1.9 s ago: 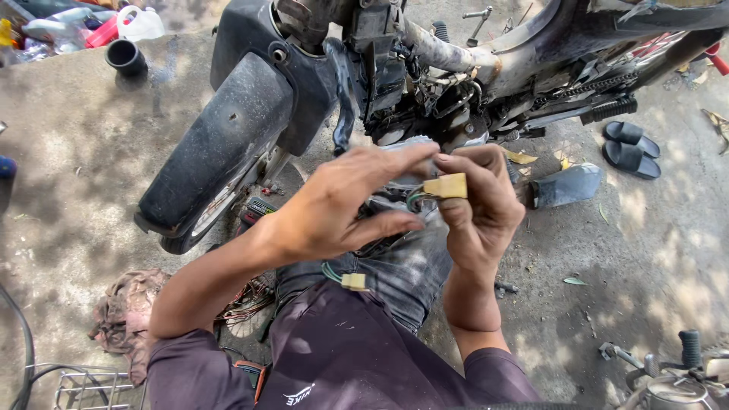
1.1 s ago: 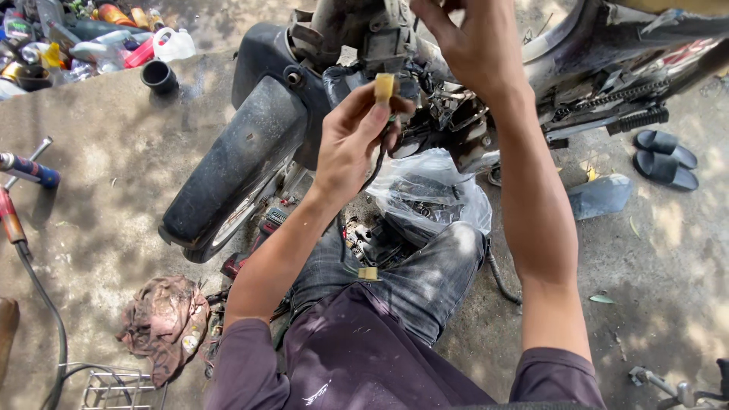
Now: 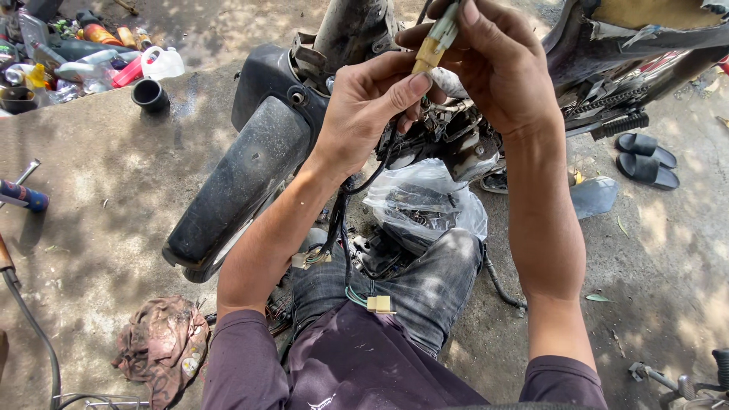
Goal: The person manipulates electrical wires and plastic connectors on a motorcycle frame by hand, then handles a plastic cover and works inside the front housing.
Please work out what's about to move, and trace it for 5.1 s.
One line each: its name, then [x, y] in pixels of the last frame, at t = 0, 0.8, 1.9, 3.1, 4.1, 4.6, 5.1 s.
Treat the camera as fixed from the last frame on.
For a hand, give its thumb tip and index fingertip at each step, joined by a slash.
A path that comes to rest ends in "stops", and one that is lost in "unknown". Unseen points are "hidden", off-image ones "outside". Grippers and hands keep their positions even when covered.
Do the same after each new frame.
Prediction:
black wiring harness with plastic connectors: [346, 191] [342, 215] [336, 221] [317, 195] [343, 161] [360, 188] [388, 194]
pale green connector with colored wires: [445, 26] [454, 41] [432, 37] [436, 39] [422, 43] hidden hidden
left hand: [424, 82]/[438, 63] [443, 90]/[428, 63] [408, 75]/[403, 56] [375, 125]/[371, 97] [389, 8]/[374, 47] unknown
right hand: [467, 6]/[431, 13] [480, 35]/[447, 27] [435, 43]/[417, 20] [420, 50]/[426, 22] [409, 47]/[425, 41] [367, 226]/[345, 216] [377, 221]/[371, 218]

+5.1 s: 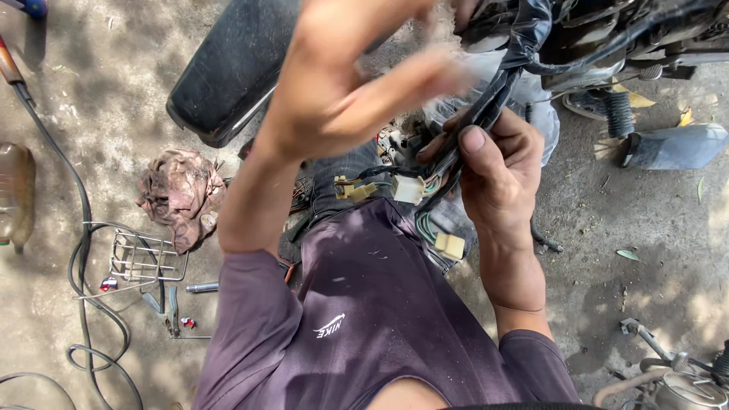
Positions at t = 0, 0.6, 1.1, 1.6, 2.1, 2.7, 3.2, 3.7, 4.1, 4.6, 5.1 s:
black wiring harness with plastic connectors: [492, 97] [470, 99] [475, 89] [448, 89] [543, 30] outside outside outside outside outside outside
right hand: [465, 135]/[450, 126] [442, 127]/[436, 127] [449, 123]/[439, 117] [408, 154]/[390, 108] outside unknown

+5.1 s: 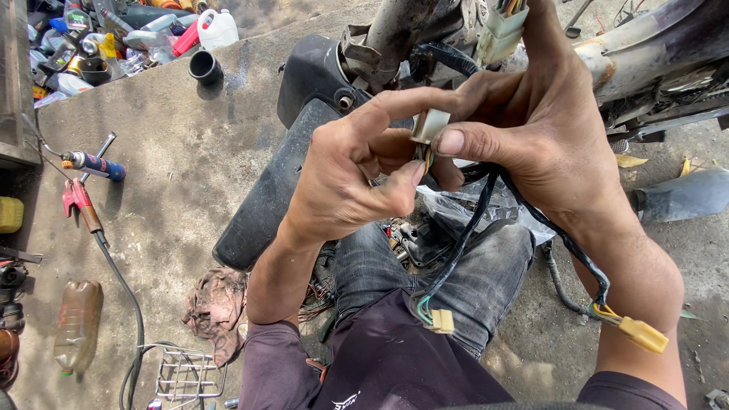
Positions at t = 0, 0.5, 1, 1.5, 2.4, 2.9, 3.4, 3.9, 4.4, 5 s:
black wiring harness with plastic connectors: [490, 169] [446, 196] [475, 217] [471, 220] [517, 218] [546, 218] [513, 229] [501, 231] [525, 234] [540, 233]
left hand: [423, 163]/[453, 100] [403, 148]/[430, 112] [427, 210]/[435, 163] [422, 205]/[431, 165] [493, 206]/[504, 167] [505, 229]/[522, 202] [468, 231]/[486, 216] [472, 228]/[492, 198] [538, 204]/[520, 207] [549, 229]/[555, 196]
right hand: [435, 146]/outside [437, 228]/[455, 180] [446, 222]/[443, 200] [437, 218]/[432, 207] [523, 215]/[495, 199] [536, 218]/[521, 211] [496, 232]/[492, 230] [497, 233]/[484, 236] [497, 241]/[521, 218] [546, 232]/[520, 209]

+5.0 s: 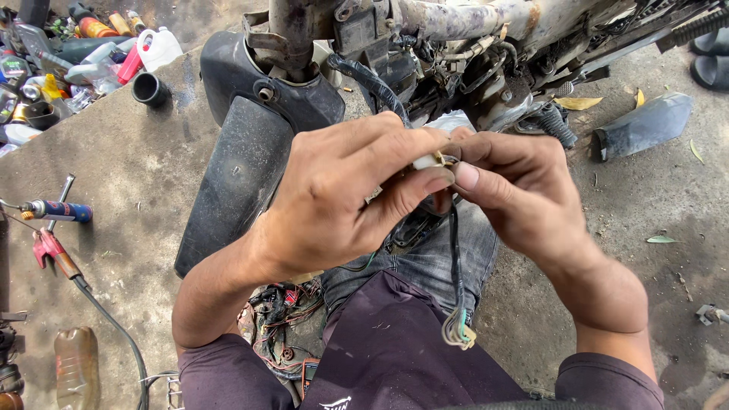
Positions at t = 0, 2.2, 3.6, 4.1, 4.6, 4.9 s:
black wiring harness with plastic connectors: [447, 182] [355, 153] [335, 151] [350, 151] [368, 151] [379, 150]
left hand: [444, 176]/[443, 142] [300, 117]/[310, 67] [329, 36]/[320, 10] unknown
right hand: [457, 181]/[435, 164] outside outside [343, 44]/outside [349, 23]/outside [372, 21]/outside

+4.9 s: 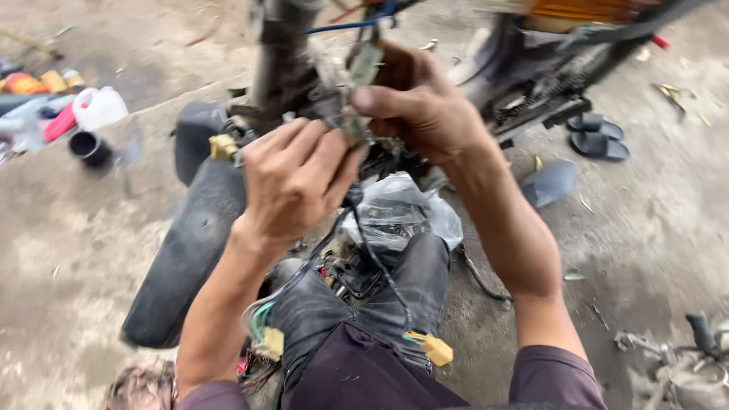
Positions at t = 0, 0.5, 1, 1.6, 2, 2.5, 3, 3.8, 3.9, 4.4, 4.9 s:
black wiring harness with plastic connectors: [353, 194] [359, 191] [361, 192] [359, 192] [362, 198] [327, 203] [303, 205] [362, 208] [363, 206] [357, 206] [363, 203]
pale green connector with colored wires: [364, 64] [364, 69] [355, 69] [355, 93] [362, 93] hidden hidden [404, 103] [408, 103] [405, 108] [402, 114]
left hand: [361, 140]/[340, 152] [358, 139]/[348, 120] [330, 158]/[329, 145] [312, 153]/[310, 137] [310, 157]/[308, 145] unknown
right hand: [351, 99]/[350, 73] [362, 95]/[354, 71] [349, 85]/[349, 46] [330, 103]/[350, 71] [347, 86]/[366, 84] [315, 114]/[326, 84] [346, 67]/[342, 86] [412, 87]/[366, 68] [413, 80]/[359, 57] [403, 76]/[360, 65] [404, 73]/[349, 73]

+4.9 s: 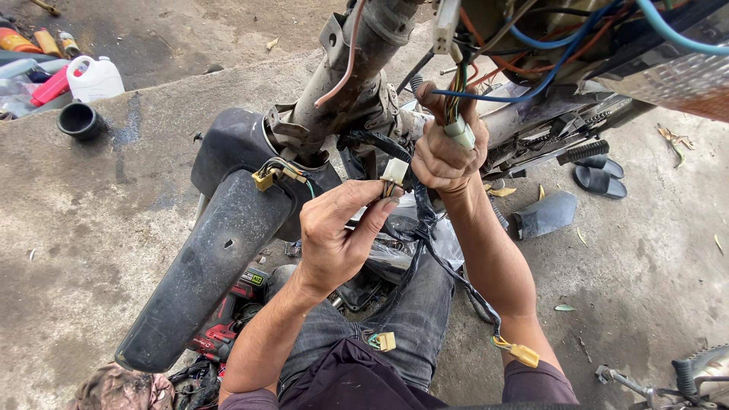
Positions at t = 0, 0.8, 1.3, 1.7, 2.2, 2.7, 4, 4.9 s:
black wiring harness with plastic connectors: [425, 224] [425, 229] [437, 228] [449, 231] [451, 221] [454, 233] [415, 244] [403, 243]
pale green connector with colored wires: [459, 133] [434, 138] [451, 142] [460, 141] [441, 132] [441, 132] [443, 75] [444, 143]
left hand: [394, 198]/[396, 195] [385, 204]/[381, 196] [419, 207]/[411, 196] [451, 213]/[443, 201] [480, 243]/[466, 221] [481, 252]/[466, 235] [444, 256]/[449, 230] [406, 248]/[399, 224]
right hand: [473, 93]/[422, 87] [467, 134]/[430, 130] [487, 124]/[443, 130] [509, 142]/[453, 135] [509, 184]/[514, 140] [539, 227]/[555, 197] [416, 100]/[458, 60] [415, 141]/[458, 132]

